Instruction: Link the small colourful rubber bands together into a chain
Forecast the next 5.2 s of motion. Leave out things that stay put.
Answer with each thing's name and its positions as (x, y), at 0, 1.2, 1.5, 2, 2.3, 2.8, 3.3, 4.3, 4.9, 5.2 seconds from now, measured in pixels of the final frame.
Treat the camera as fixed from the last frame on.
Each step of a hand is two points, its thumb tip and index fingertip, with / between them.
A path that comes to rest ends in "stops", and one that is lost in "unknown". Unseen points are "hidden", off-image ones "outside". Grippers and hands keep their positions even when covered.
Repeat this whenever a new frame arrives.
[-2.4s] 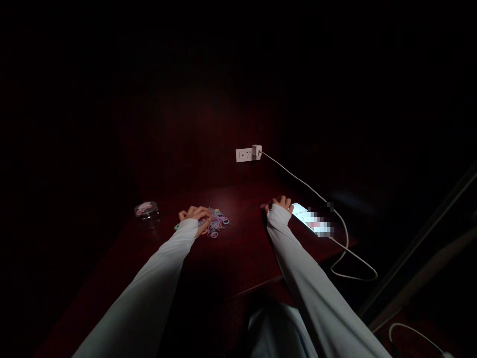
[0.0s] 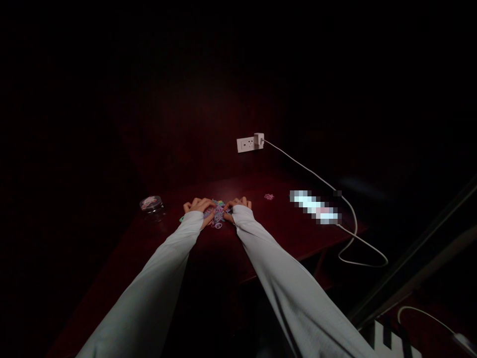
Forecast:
right hand: (223, 215)/(225, 211) (223, 207)/(222, 206) (224, 207)/(222, 206) (229, 201)/(225, 201) (232, 203)/(229, 207) (229, 205)/(228, 209) (220, 214)/(222, 213) (221, 208)/(221, 207) stops

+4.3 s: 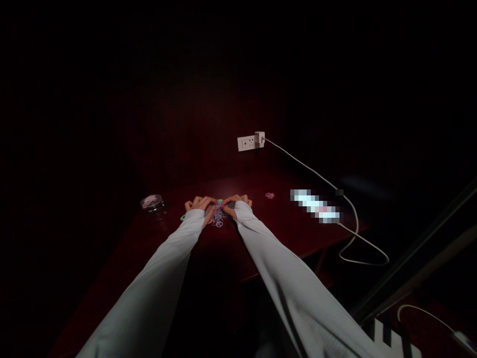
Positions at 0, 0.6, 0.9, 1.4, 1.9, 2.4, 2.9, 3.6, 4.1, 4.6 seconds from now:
right hand: (222, 206)/(221, 206) (221, 208)/(219, 206) (221, 207)/(220, 206) (222, 203)/(219, 204) (218, 204)/(219, 206) (218, 205)/(219, 206) (220, 204)/(221, 205) (222, 203)/(221, 204) (223, 202)/(223, 204) (229, 198)/(228, 201)

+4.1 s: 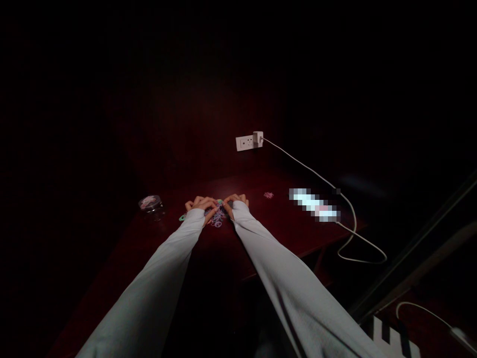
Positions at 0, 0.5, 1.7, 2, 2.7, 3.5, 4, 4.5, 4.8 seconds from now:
pile of colourful rubber bands: (218, 214) (218, 214) (218, 214) (218, 214) (218, 214) (218, 214) (218, 214) (207, 214) (199, 215)
left hand: (216, 207)/(216, 210) (216, 207)/(215, 211) (215, 206)/(216, 209) (215, 206)/(215, 210) (213, 207)/(214, 210) (210, 205)/(212, 209) (199, 197)/(202, 200) (185, 189)/(203, 199) (175, 188)/(197, 193)
right hand: (222, 202)/(222, 204) (228, 198)/(227, 201) (224, 201)/(224, 202) (227, 198)/(227, 201) (266, 189)/(265, 194) (274, 189)/(272, 192) (236, 191)/(235, 194) (218, 203)/(217, 204) (200, 218)/(199, 211)

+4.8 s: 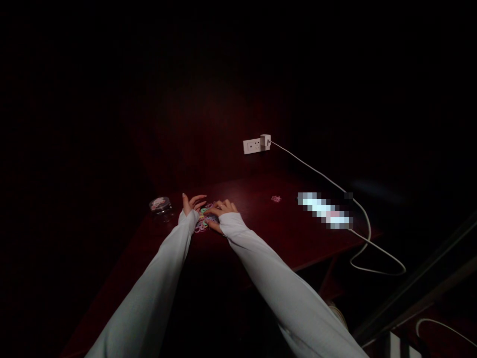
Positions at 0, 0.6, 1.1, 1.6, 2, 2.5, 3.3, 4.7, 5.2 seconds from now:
pile of colourful rubber bands: (206, 218) (207, 218) (209, 217) (211, 218) (213, 218) (217, 218) stops
left hand: (183, 191)/(204, 196) (183, 193)/(203, 197) (183, 190)/(203, 192) (184, 190)/(202, 193) (213, 199)/(214, 197) (216, 206)/(216, 204) (211, 204)/(216, 204) (212, 200)/(214, 198) (218, 212)/(218, 209)
right hand: (206, 221)/(206, 213) (208, 213)/(209, 214) (203, 217)/(209, 215) (214, 207)/(217, 210) (215, 207)/(216, 207) (220, 205)/(222, 208) (223, 208)/(222, 207) (223, 200)/(223, 205) (223, 211)/(223, 210)

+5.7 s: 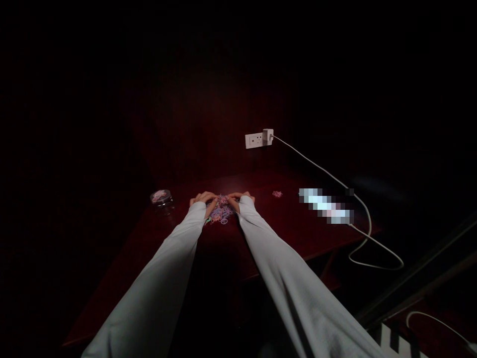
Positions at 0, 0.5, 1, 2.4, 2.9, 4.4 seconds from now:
right hand: (227, 196)/(226, 197) (223, 196)/(222, 199) (227, 199)/(224, 197) (224, 192)/(225, 201) (229, 191)/(229, 197) (269, 186)/(268, 189)

